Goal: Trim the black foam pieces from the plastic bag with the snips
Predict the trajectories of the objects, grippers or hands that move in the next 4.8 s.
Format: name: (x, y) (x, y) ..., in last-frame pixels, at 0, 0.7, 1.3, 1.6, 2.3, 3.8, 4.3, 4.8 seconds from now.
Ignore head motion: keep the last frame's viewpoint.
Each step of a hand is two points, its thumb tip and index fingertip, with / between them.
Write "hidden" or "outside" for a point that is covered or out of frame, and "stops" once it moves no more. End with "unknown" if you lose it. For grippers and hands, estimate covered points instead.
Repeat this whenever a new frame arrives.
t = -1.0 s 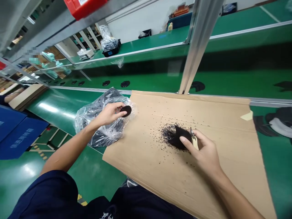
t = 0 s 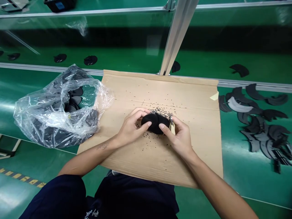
yellow-handled snips: (172, 126) (172, 129) (169, 139) (169, 137) (169, 134) (164, 132) (164, 132) (165, 126)
curved notched black foam piece: (160, 123) (159, 126) (154, 134) (155, 133) (155, 131) (152, 131) (152, 132) (149, 125)
black foam disc: (150, 122) (152, 126) (146, 133) (148, 131) (145, 130) (146, 131) (145, 131) (139, 126)
left hand: (151, 121)/(149, 119) (152, 127)/(157, 122) (153, 134)/(158, 127) (152, 133)/(159, 126) (153, 133)/(158, 124) (151, 134)/(159, 126) (151, 135)/(157, 127) (148, 128)/(151, 119)
right hand: (159, 122)/(162, 124) (158, 127)/(160, 122) (159, 134)/(156, 132) (157, 134)/(156, 133) (155, 133)/(157, 132) (160, 129)/(158, 127) (165, 127)/(161, 130) (161, 126)/(162, 120)

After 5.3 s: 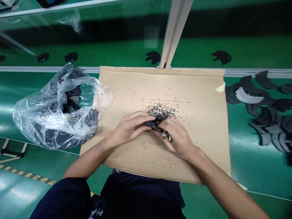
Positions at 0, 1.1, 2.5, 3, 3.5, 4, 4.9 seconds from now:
yellow-handled snips: (167, 136) (164, 131) (166, 125) (168, 122) (170, 122) (171, 130) (172, 125)
curved notched black foam piece: (155, 126) (151, 129) (153, 122) (114, 42) (93, 53) stops
black foam disc: (149, 124) (145, 127) (143, 121) (109, 44) (90, 53) stops
curved notched black foam piece: (153, 57) (153, 57) (153, 57) (153, 57) (146, 51) (159, 122) (159, 119)
left hand: (152, 128)/(156, 121) (145, 123)/(150, 125) (148, 125)/(149, 120) (111, 53)/(114, 48) (139, 56)/(142, 53) (153, 118)/(161, 118) (75, 68)/(81, 70)
right hand: (158, 131)/(155, 129) (162, 130)/(156, 120) (166, 121)/(164, 114) (172, 120)/(168, 112) (175, 118)/(166, 113) (171, 125)/(161, 120) (172, 123)/(165, 121)

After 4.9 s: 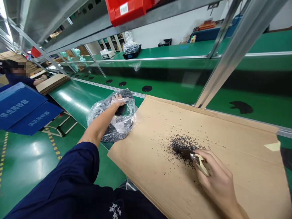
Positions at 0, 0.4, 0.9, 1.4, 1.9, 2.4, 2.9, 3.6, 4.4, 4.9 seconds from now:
yellow-handled snips: (199, 162) (198, 162) (214, 158) (211, 159) (207, 158) (204, 159) (204, 161) (197, 168) (201, 168) (194, 171)
curved notched black foam piece: (185, 151) (185, 151) (196, 150) (191, 150) (190, 150) (188, 150) (188, 153) (183, 155) (183, 156) (176, 166)
black foam disc: hidden (130, 112) (160, 130) (172, 141) (176, 146) (177, 147) (176, 152) (175, 154) (174, 155) (168, 166)
left hand: (136, 96)/(136, 97) (135, 108)/(135, 109) (166, 131)/(162, 127) (177, 141)/(175, 132) (177, 145)/(174, 142) (178, 145)/(175, 139) (179, 152)/(180, 147) (180, 158)/(188, 152) (176, 150)/(187, 155) (181, 165)/(180, 165)
right hand: (199, 160)/(192, 154) (196, 159)/(190, 153) (195, 150)/(205, 161) (194, 152)/(201, 158) (189, 153)/(196, 158) (187, 154)/(193, 159) (187, 154)/(191, 151) (186, 162)/(185, 157) (183, 160)/(185, 159) (182, 164)/(182, 163)

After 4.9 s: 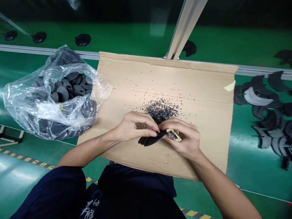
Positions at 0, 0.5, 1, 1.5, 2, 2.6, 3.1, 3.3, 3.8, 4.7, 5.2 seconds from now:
yellow-handled snips: (173, 135) (180, 129) (173, 124) (172, 125) (172, 121) (173, 143) (171, 124) (171, 126) (171, 128) (177, 118) (177, 119)
curved notched black foam piece: (155, 138) (160, 124) (157, 123) (157, 125) (156, 122) (160, 125) (160, 127) (160, 127) (160, 130) (115, 12) (96, 32)
black foam disc: (146, 140) (149, 123) (149, 122) (149, 124) (148, 123) (154, 123) (150, 124) (151, 124) (152, 126) (109, 17) (93, 33)
curved notched black foam piece: (190, 48) (190, 48) (190, 48) (190, 48) (190, 48) (190, 48) (190, 48) (190, 48) (190, 48) (190, 48) (182, 21)
left hand: (160, 135)/(159, 133) (159, 129)/(163, 119) (156, 127)/(162, 118) (155, 129)/(164, 120) (155, 124)/(164, 117) (147, 120)/(159, 118) (150, 123)/(159, 121) (152, 124)/(159, 121) (155, 129)/(160, 123) (112, 36)/(116, 28) (167, 45)/(172, 40)
right hand: (161, 131)/(161, 131) (165, 127)/(167, 124) (170, 121)/(168, 118) (171, 119)/(169, 120) (174, 116)/(171, 113) (166, 134)/(164, 133) (172, 118)/(169, 116) (173, 119)/(169, 117) (171, 120)/(167, 122) (180, 115)/(175, 111) (180, 116)/(175, 111)

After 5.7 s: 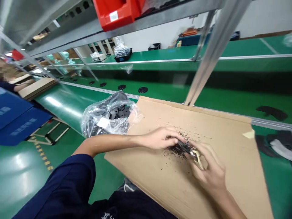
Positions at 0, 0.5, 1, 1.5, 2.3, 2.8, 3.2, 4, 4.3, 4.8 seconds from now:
yellow-handled snips: (197, 158) (200, 154) (200, 151) (193, 152) (193, 155) (191, 156) (194, 157) (192, 160) (189, 161) (191, 157)
curved notched black foam piece: (182, 147) (184, 147) (185, 148) (178, 153) (177, 155) (176, 159) (178, 154) (178, 154) (176, 154) (174, 157)
black foam disc: hidden (126, 113) (146, 125) (168, 145) (170, 147) (171, 152) (170, 150) (168, 148) (167, 148) (167, 154)
left hand: (177, 139)/(185, 143) (126, 109)/(128, 111) (141, 114)/(152, 120) (173, 140)/(166, 141) (173, 144)/(173, 143) (174, 152)/(176, 149) (175, 150)/(175, 145) (175, 152)/(177, 145) (173, 151)/(176, 146) (172, 149)/(176, 152)
right hand: (187, 152)/(186, 141) (187, 145)/(189, 147) (188, 143)/(194, 153) (180, 146)/(186, 156) (179, 147)/(181, 153) (177, 150)/(180, 150) (180, 150)/(182, 150) (179, 154)/(180, 153) stops

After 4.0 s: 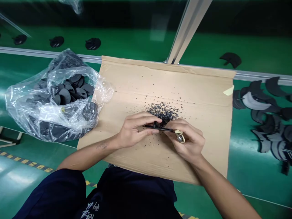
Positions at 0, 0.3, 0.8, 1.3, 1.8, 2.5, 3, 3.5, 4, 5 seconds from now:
yellow-handled snips: (180, 136) (176, 137) (179, 134) (180, 135) (174, 129) (174, 128) (174, 130) (178, 128) (174, 130) (176, 122)
curved notched black foam piece: (164, 129) (162, 129) (159, 134) (163, 130) (159, 127) (158, 129) (159, 126) (162, 130) (163, 132) (146, 130)
black foam disc: (152, 127) (151, 127) (151, 137) (155, 129) (150, 126) (148, 128) (148, 124) (154, 127) (154, 129) (138, 127)
left hand: (161, 131)/(163, 122) (159, 130)/(162, 123) (156, 131)/(162, 131) (155, 133)/(168, 129) (158, 131)/(163, 123) (159, 133)/(164, 124) (156, 125)/(157, 117) (148, 125)/(161, 123) (154, 129)/(165, 124) (140, 117)/(150, 119)
right hand: (165, 131)/(167, 130) (164, 131)/(163, 131) (163, 133)/(164, 129) (161, 132)/(167, 130) (168, 126)/(165, 121) (172, 122)/(169, 121) (166, 126)/(165, 124) (173, 124)/(171, 121) (171, 123)/(169, 119) (176, 119)/(174, 115)

